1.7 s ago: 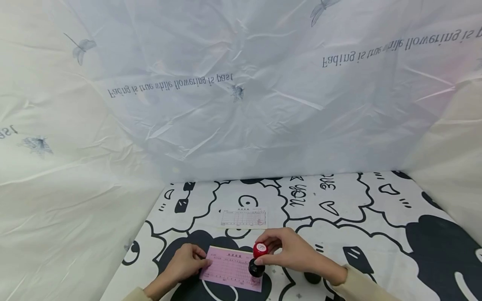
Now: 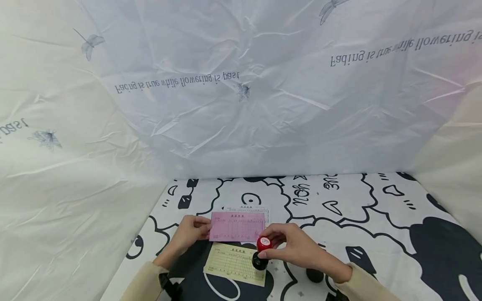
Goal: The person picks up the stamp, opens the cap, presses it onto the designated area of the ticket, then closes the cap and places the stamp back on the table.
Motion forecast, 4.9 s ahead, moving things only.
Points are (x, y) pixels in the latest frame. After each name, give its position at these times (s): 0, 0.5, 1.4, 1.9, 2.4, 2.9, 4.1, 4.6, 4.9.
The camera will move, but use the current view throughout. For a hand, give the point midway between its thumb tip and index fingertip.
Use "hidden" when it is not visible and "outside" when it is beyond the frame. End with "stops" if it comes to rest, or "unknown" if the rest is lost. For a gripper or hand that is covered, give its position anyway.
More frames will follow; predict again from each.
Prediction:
red and black stamp: (262, 253) (261, 256) (263, 257) (262, 258) (259, 259) (258, 261) (256, 268) stops
pink paper ticket: (237, 227) (241, 215) stops
left hand: (211, 228) (219, 215) (216, 212) (213, 239) (213, 267) (211, 283) stops
right hand: (260, 251) (259, 255) (261, 256) (260, 258) (257, 259) (255, 263) (252, 274) stops

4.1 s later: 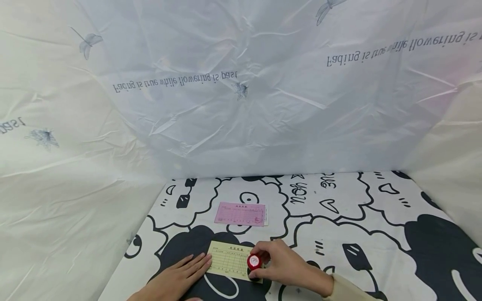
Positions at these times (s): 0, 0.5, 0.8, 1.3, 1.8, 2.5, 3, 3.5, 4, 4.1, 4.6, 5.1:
red and black stamp: (255, 265) (254, 265) (253, 266) (254, 266) (254, 267) (252, 258) (264, 244) (266, 244) (267, 243) (268, 246) (271, 249) (274, 246)
yellow paper ticket: (234, 262) (234, 262) (234, 262) (234, 262) (234, 262) (234, 262) (232, 261) (231, 260) (231, 258) (230, 256) (237, 222) (239, 211)
left hand: (208, 283) (208, 284) (208, 284) (208, 284) (209, 285) (211, 279) (209, 259) (207, 257) (209, 249) (210, 244) (215, 217) (218, 206)
right hand: (250, 271) (249, 271) (249, 273) (250, 275) (252, 278) (249, 263) (261, 247) (264, 244) (265, 244) (267, 246) (269, 249) (272, 245)

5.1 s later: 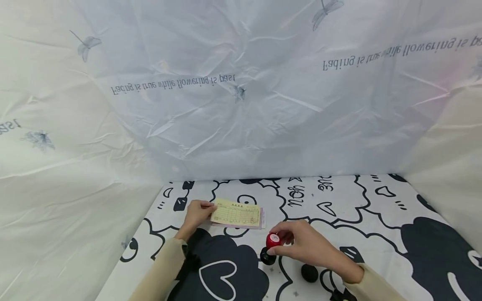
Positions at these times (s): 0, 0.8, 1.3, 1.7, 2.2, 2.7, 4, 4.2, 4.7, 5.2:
red and black stamp: (271, 248) (286, 224) (303, 203) (309, 197) (301, 202) (290, 218) (282, 233) (281, 232) (283, 232) (307, 220)
black round stamp cap: (310, 273) (310, 273) (310, 273) (313, 277) (308, 267) (269, 231) (266, 232) (264, 231) (267, 236) (299, 227)
left hand: (215, 209) (231, 214) (298, 275) (321, 289) (313, 271) (271, 230) (268, 233) (267, 233) (267, 236) (237, 224)
right hand: (269, 247) (288, 222) (308, 200) (314, 195) (307, 199) (298, 217) (290, 239) (289, 238) (291, 232) (310, 217)

